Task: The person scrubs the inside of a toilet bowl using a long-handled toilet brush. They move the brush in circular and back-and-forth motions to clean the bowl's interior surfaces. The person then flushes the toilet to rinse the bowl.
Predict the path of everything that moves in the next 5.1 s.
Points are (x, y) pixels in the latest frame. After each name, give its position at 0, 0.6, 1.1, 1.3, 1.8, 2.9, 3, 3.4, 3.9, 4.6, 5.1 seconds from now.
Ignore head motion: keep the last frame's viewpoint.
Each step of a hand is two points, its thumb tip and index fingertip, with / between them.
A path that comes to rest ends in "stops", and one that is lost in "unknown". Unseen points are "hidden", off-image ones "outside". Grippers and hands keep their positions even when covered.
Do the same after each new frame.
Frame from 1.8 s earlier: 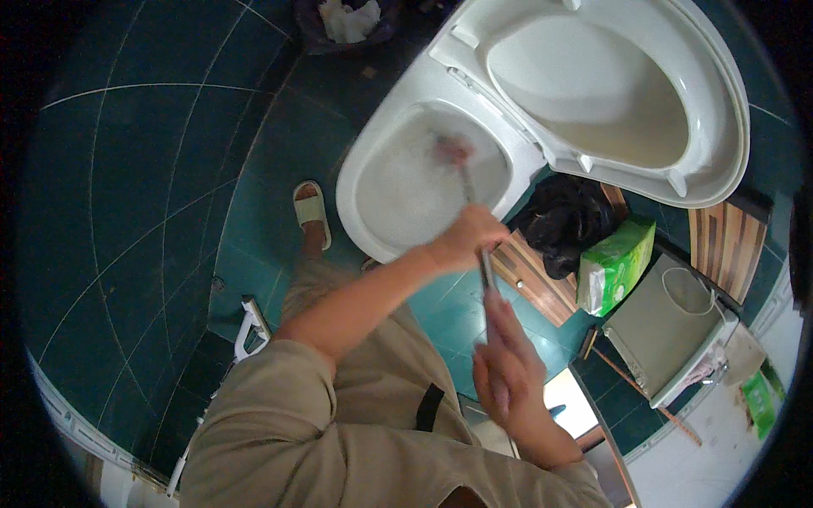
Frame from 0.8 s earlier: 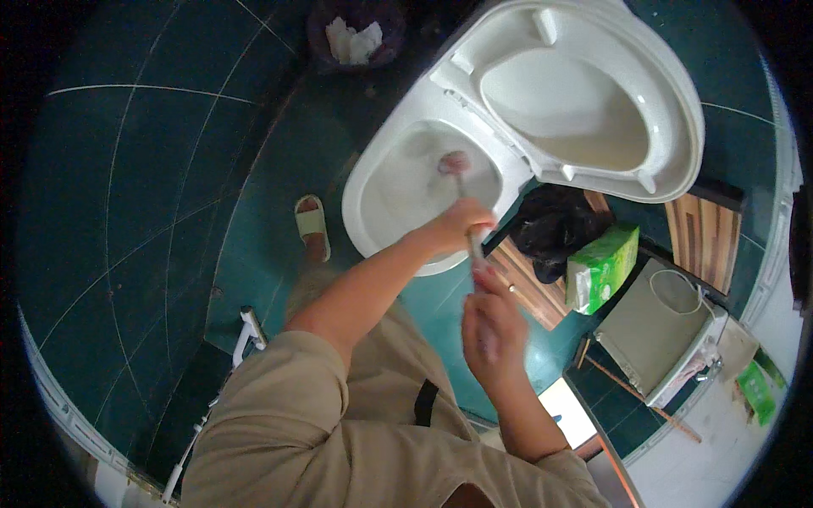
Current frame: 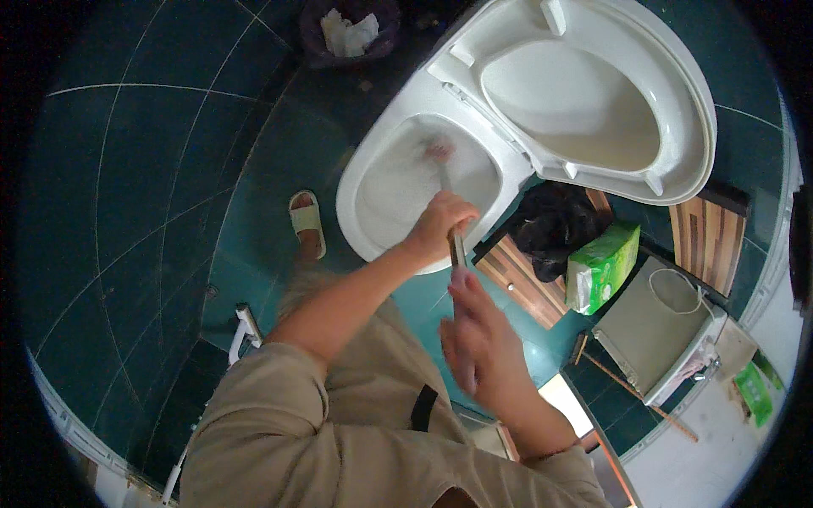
pink long-handled toilet brush: (456, 241) (453, 246) (468, 271) (465, 309) (403, 292) (384, 261) (384, 261) (377, 258) (382, 261) (368, 270) (395, 254)
left hand: (467, 221)/(470, 217) (464, 214)/(470, 205) (462, 267)/(472, 252) (465, 318)/(470, 298) (400, 313)/(403, 310) (362, 300)/(368, 301) (358, 303)/(366, 304) (354, 301)/(360, 299) (354, 305)/(360, 303) (338, 315)/(347, 316) (355, 279)/(368, 277)
right hand: (450, 339)/(454, 329) (455, 367)/(452, 354) (479, 381)/(489, 357) (524, 408)/(523, 386) (429, 383)/(427, 367) (379, 343)/(373, 323) (375, 339)/(372, 319) (363, 334)/(366, 316) (366, 343)/(365, 323) (354, 359)/(347, 333) (364, 322)/(353, 342)

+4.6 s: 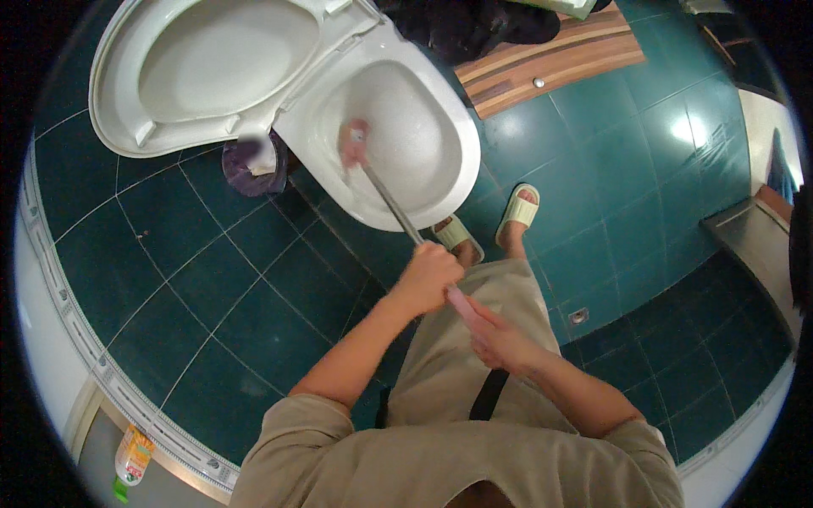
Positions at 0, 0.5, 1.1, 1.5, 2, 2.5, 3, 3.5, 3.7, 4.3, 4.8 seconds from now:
pink long-handled toilet brush: (417, 239) (391, 216) (387, 200) (375, 182) (460, 249) (457, 204) (489, 182) (505, 160) (472, 137) (391, 144) (381, 151)
left hand: (449, 287)/(452, 283) (411, 257)/(408, 248) (434, 248)/(420, 240) (421, 215)/(405, 208) (535, 288)/(513, 285) (514, 215)/(498, 218) (553, 219)/(542, 214) (556, 178)/(552, 159) (528, 139)/(525, 119) (429, 131)/(418, 121) (431, 136)/(422, 128)
right hand: (469, 316)/(455, 298) (430, 284)/(426, 311) (430, 271)/(412, 282) (409, 224)/(389, 235) (526, 383)/(542, 325) (490, 280)/(492, 289) (553, 291)/(550, 281) (597, 251)/(593, 208) (595, 308)/(574, 176) (418, 204)/(378, 180) (414, 236)/(391, 212)

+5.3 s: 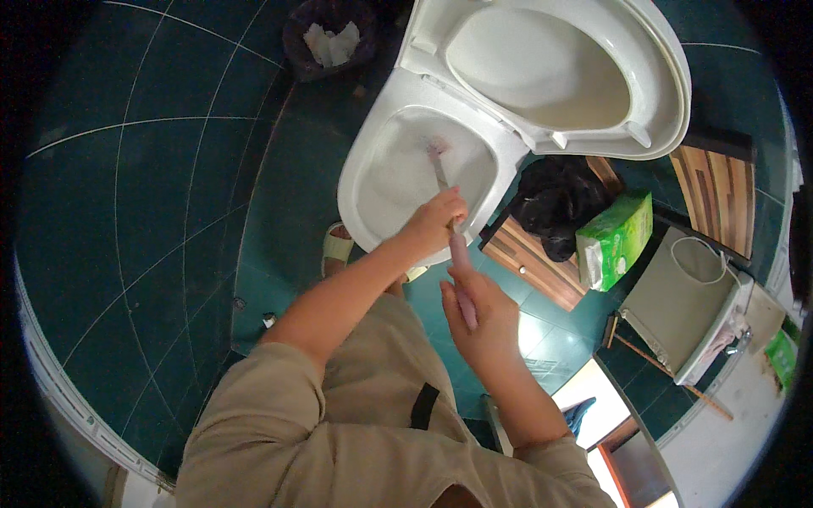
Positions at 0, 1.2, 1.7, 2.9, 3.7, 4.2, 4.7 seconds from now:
pink long-handled toilet brush: (451, 213) (443, 275) (422, 279) (414, 298) (406, 267) (426, 259) (444, 265)
left hand: (451, 225)/(454, 219) (450, 291)/(452, 289) (417, 296)/(422, 294) (411, 319)/(418, 320) (403, 284)/(409, 283) (407, 296)/(417, 297) (428, 300)/(438, 303)
right hand: (446, 291)/(453, 272) (514, 352)/(501, 341) (461, 366)/(456, 364) (464, 393)/(457, 389) (439, 358)/(417, 353) (393, 357)/(393, 348) (413, 361)/(421, 354)

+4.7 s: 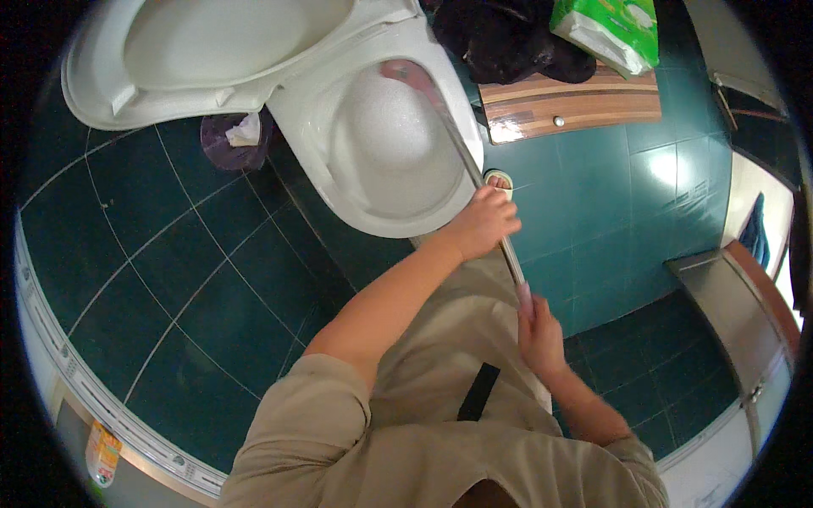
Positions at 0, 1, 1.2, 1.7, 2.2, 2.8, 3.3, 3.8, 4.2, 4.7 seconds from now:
pink long-handled toilet brush: (481, 190) (441, 257) (422, 267) (414, 268) (422, 242) (409, 211) (407, 207) (392, 200) (391, 189) (381, 180)
left hand: (497, 235)/(507, 231) (488, 255)/(481, 245) (466, 259)/(468, 237) (465, 255)/(452, 252) (464, 243)/(453, 241) (460, 230)/(450, 215) (440, 222)/(438, 210) (426, 177)/(409, 157) (416, 174)/(410, 161) (401, 154)/(397, 144)
right hand: (519, 311)/(526, 297) (493, 402)/(472, 346) (413, 382)/(407, 368) (408, 369)/(403, 375) (426, 369)/(419, 361) (424, 353)/(417, 341) (426, 346)/(414, 335) (425, 352)/(400, 344) (428, 315)/(402, 297) (415, 307)/(389, 286)

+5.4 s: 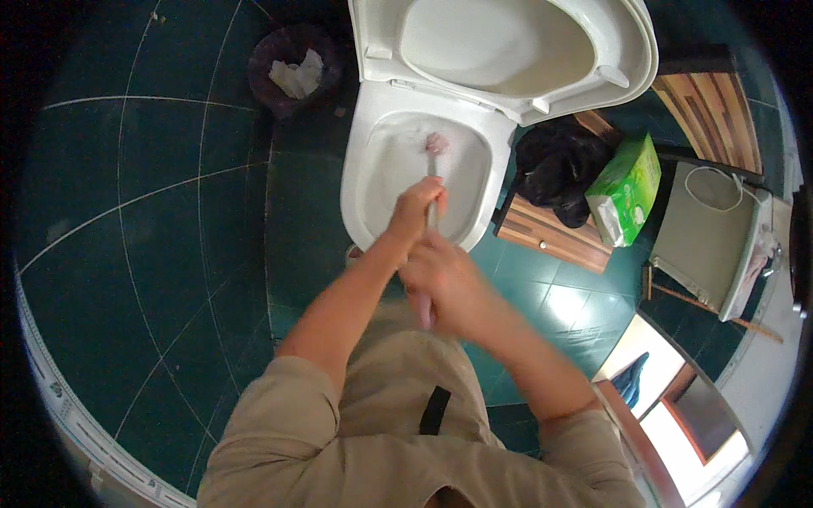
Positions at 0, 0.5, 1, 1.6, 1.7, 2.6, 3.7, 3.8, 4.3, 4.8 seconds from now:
pink long-handled toilet brush: (431, 210) (424, 199) (436, 200) (461, 234) (475, 244) (479, 272) (401, 265) (388, 282) (398, 268) (400, 233)
left hand: (436, 192)/(436, 208) (425, 179)/(430, 198) (437, 189)/(437, 196) (463, 211)/(459, 221) (478, 215)/(472, 227) (471, 275)/(477, 269) (385, 281)/(390, 282) (373, 296)/(383, 296) (384, 280)/(387, 275) (389, 265)/(398, 253)
right hand: (417, 307)/(409, 295) (421, 305)/(418, 283) (435, 305)/(428, 279) (460, 331)/(457, 319) (464, 339)/(462, 328) (532, 371)/(540, 350) (422, 352)/(405, 348) (416, 368)/(392, 368) (415, 352)/(387, 348) (397, 315)/(366, 313)

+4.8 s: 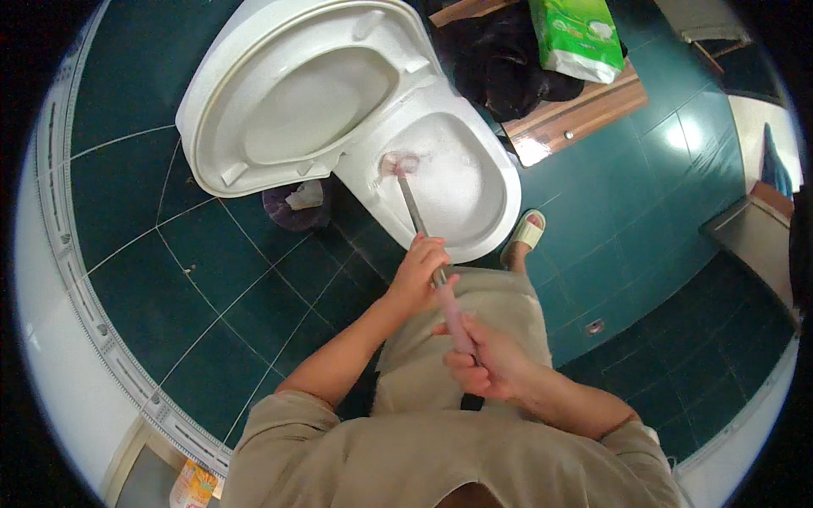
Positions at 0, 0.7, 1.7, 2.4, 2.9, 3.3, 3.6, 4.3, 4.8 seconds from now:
pink long-handled toilet brush: (428, 249) (412, 230) (484, 267) (456, 264) (521, 281) (506, 277) (491, 240) (455, 272) (456, 297)
left hand: (451, 269)/(446, 258) (431, 248)/(423, 247) (496, 293)/(501, 288) (471, 279)/(473, 274) (525, 340)/(523, 338) (499, 290)/(497, 270) (502, 236)/(497, 235) (456, 254)/(449, 253) (465, 290)/(452, 289)
right hand: (462, 310)/(437, 326) (426, 277)/(405, 292) (463, 370)/(474, 366) (427, 361)/(434, 366) (541, 379)/(541, 357) (512, 354)/(502, 367) (511, 290)/(505, 297) (482, 303)/(468, 315) (489, 336)/(473, 335)

